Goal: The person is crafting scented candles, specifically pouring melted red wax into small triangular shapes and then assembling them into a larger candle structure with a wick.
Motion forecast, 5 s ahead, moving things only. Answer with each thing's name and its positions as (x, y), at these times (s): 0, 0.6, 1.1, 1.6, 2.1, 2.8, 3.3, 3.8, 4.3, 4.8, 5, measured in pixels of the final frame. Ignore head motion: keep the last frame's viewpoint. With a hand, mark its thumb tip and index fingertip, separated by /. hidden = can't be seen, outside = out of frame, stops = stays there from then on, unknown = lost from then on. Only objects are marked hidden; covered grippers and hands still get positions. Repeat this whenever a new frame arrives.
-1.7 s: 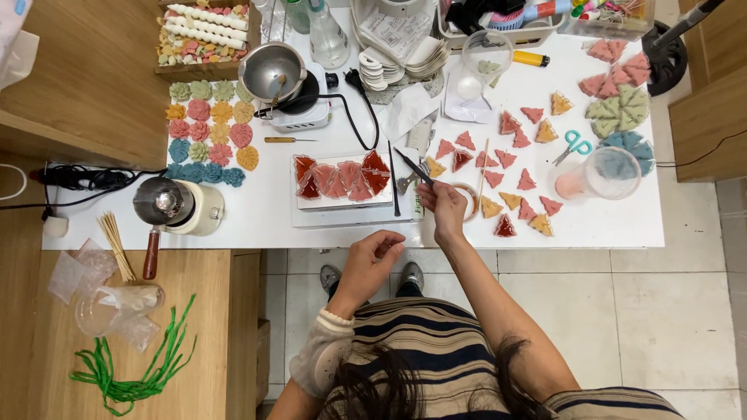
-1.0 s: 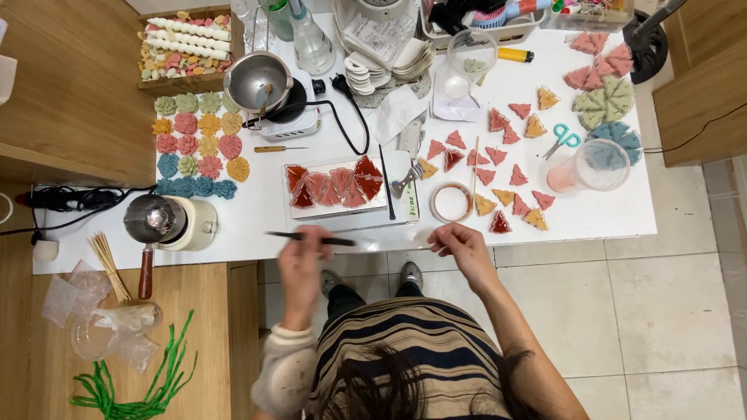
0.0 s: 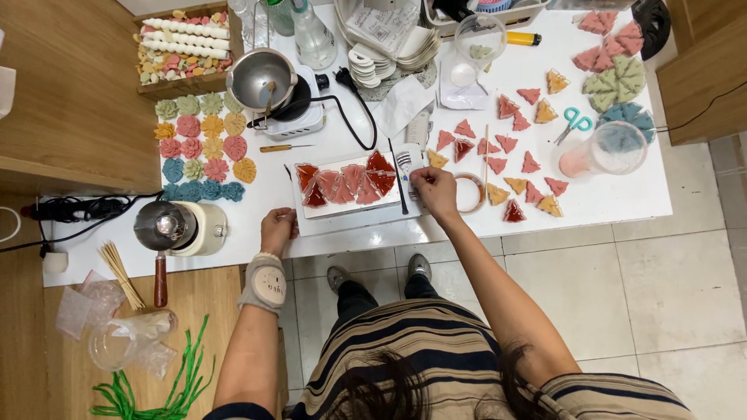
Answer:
yellow tree-shaped candle in clear mold: (497, 195) (492, 193) (423, 212) (359, 229) (353, 237) (351, 219) (340, 219) (334, 219) (337, 224) (350, 232) (350, 229)
long wooden skewer: (486, 160) (486, 160) (486, 160) (486, 155) (514, 137) (438, 206) (427, 208) (418, 198) (420, 199) (438, 198) (437, 220)
left hand: (293, 211)/(292, 211) (290, 230)/(283, 224) (407, 211)/(414, 192) (364, 237)/(365, 210) (372, 253)/(361, 215) (379, 233)/(361, 193) (369, 234)/(350, 197) (362, 235)/(344, 197) (366, 241)/(348, 202) (379, 247)/(358, 206) (379, 245)/(357, 210)
right hand: (416, 176)/(416, 175) (494, 203)/(500, 186) (428, 224)/(431, 208) (484, 173)/(496, 172) (479, 163)/(476, 167) (380, 198)/(381, 192) (369, 197)/(368, 190) (360, 199)/(358, 191) (364, 202)/(361, 194) (373, 204)/(370, 199) (372, 203)/(365, 196)

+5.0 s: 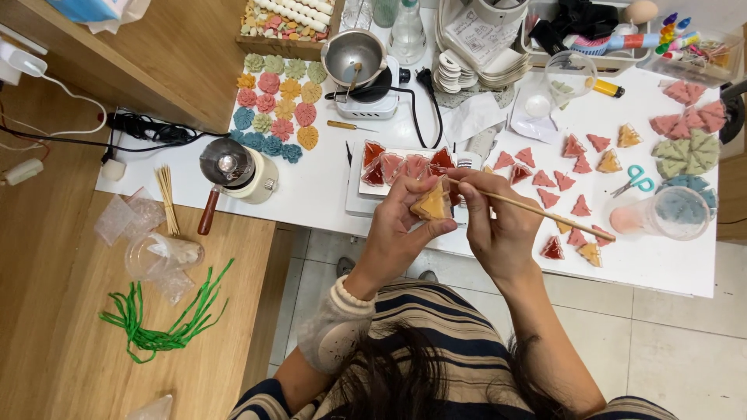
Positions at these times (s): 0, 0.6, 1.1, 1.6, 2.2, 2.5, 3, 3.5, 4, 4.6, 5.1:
yellow tree-shaped candle in clear mold: (431, 203) (431, 205) (425, 197) (420, 188) (416, 186) (414, 186) (412, 184) (424, 188) (491, 219) (489, 209) (477, 183)
long wooden skewer: (531, 209) (528, 198) (534, 178) (532, 172) (507, 195) (503, 184) (489, 195) (509, 194) (615, 235) (607, 238) (587, 214)
left hand: (453, 226)/(438, 189) (449, 225)/(436, 190) (444, 216)/(428, 182) (439, 204)/(422, 175) (430, 203)/(423, 172) (428, 202)/(419, 170) (427, 200)/(414, 173) (442, 205)/(423, 177) (509, 237)/(492, 206) (503, 229)/(493, 196) (489, 202)/(480, 171)
right hand: (467, 181)/(461, 173) (463, 181)/(458, 175) (460, 170)/(454, 169) (455, 168)/(449, 169) (443, 163)/(443, 165) (435, 167)/(435, 165) (434, 161)/(435, 158) (448, 163)/(447, 162) (534, 197)/(528, 197) (531, 193)/(527, 193) (508, 178)/(504, 179)

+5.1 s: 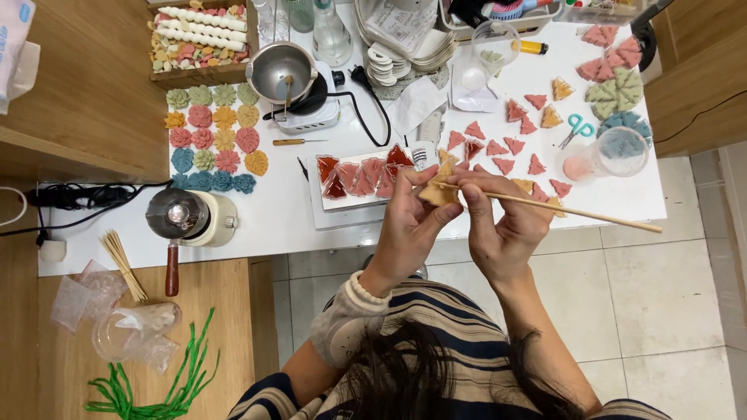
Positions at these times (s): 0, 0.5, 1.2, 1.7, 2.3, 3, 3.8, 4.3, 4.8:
yellow tree-shaped candle in clear mold: (439, 188) (435, 175) (438, 175) (446, 176) (447, 187) (450, 194) (454, 196) (451, 198) (435, 195)
long wooden skewer: (550, 207) (533, 200) (542, 194) (552, 202) (563, 173) (562, 163) (572, 183) (587, 170) (555, 177)
left hand: (455, 205)/(439, 175) (451, 191)/(436, 165) (454, 191)/(439, 165) (462, 193)/(448, 166) (459, 203)/(451, 174) (448, 206)/(459, 177) (450, 207)/(464, 178) (449, 212)/(460, 180) (447, 217)/(423, 180)
right hand: (468, 182)/(464, 183) (461, 168)/(459, 164) (464, 163)/(463, 159) (473, 170)/(469, 168) (479, 163)/(474, 164) (473, 170)/(472, 172) (479, 174)/(478, 178) (490, 171)/(487, 176) (471, 168)/(467, 164)

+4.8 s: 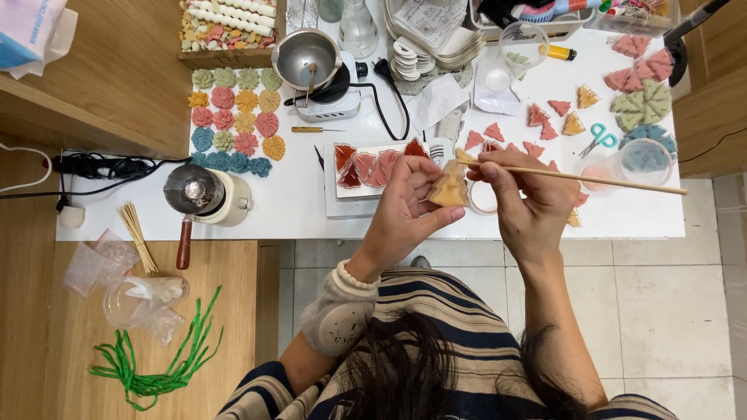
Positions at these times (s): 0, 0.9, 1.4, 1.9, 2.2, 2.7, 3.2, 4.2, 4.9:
yellow tree-shaped candle in clear mold: (448, 188) (435, 182) (430, 180) (436, 183) (435, 184) (439, 184) (437, 181) (432, 183) (431, 184)
long wooden skewer: (572, 176) (524, 212) (520, 207) (532, 204) (527, 210) (542, 209) (537, 209) (539, 208) (531, 212)
left hand: (458, 211)/(437, 172) (459, 197)/(445, 162) (456, 194)/(442, 159) (461, 199)/(449, 164) (460, 198)/(447, 162) (465, 200)/(452, 163) (460, 196)/(447, 159) stops
right hand: (487, 162)/(483, 158) (458, 178)/(461, 173) (454, 174)/(453, 167) (462, 175)/(463, 166) (458, 179)/(459, 173) (466, 181)/(466, 173) (465, 176)/(466, 170) (466, 179)/(468, 173) (459, 181)/(460, 177)

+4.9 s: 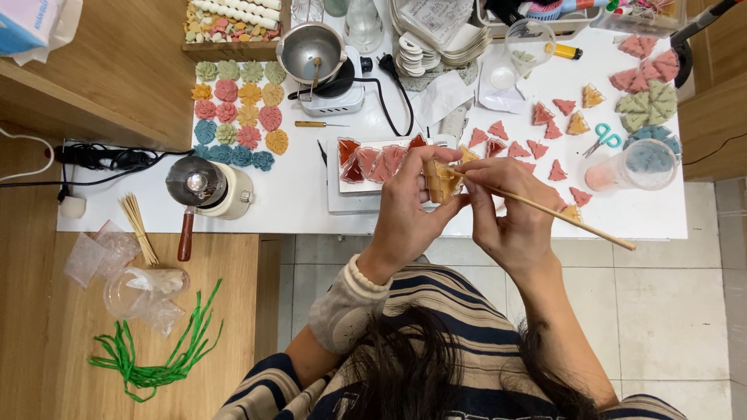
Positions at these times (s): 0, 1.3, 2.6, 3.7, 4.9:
long wooden skewer: (543, 209) (536, 212) (550, 192) (554, 177) (548, 187)
left hand: (470, 194)/(453, 155) (461, 192)/(444, 155) (461, 191)/(441, 151) (465, 191)/(436, 158) (460, 181)/(425, 163)
right hand: (470, 177)/(472, 173) (465, 176)/(470, 176) (465, 170)/(466, 164) (475, 155)/(478, 150) (467, 158)/(473, 159)

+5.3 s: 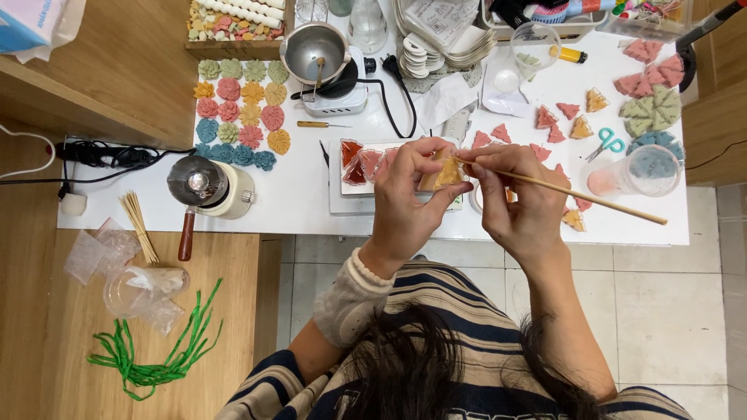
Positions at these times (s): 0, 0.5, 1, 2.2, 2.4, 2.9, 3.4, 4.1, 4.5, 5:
yellow tree-shaped candle in clear mold: (444, 173) (445, 177) (444, 178) (449, 184) (448, 184) (447, 180) (453, 174) (459, 172) (460, 173) (465, 174)
long wooden skewer: (561, 190) (569, 184) (566, 189) (573, 203) (582, 195) (574, 199) (577, 186) (599, 176) (578, 196) (602, 190)
left hand: (467, 184)/(433, 170) (469, 185)/(433, 171) (469, 187)/(434, 181) (475, 186)/(435, 186) (473, 186)/(433, 186) (467, 184)/(430, 186) (474, 200)/(457, 143) (476, 193)/(460, 140) (476, 193)/(463, 140) (480, 195)/(469, 140)
right hand: (479, 162)/(484, 163) (482, 166)/(484, 167) (477, 166)/(481, 165) (481, 174)/(483, 173) (483, 174)/(485, 173) (481, 173)/(488, 176) (486, 153)/(492, 151) (491, 157)/(494, 158) (487, 155)/(496, 159) (497, 158)/(499, 159)

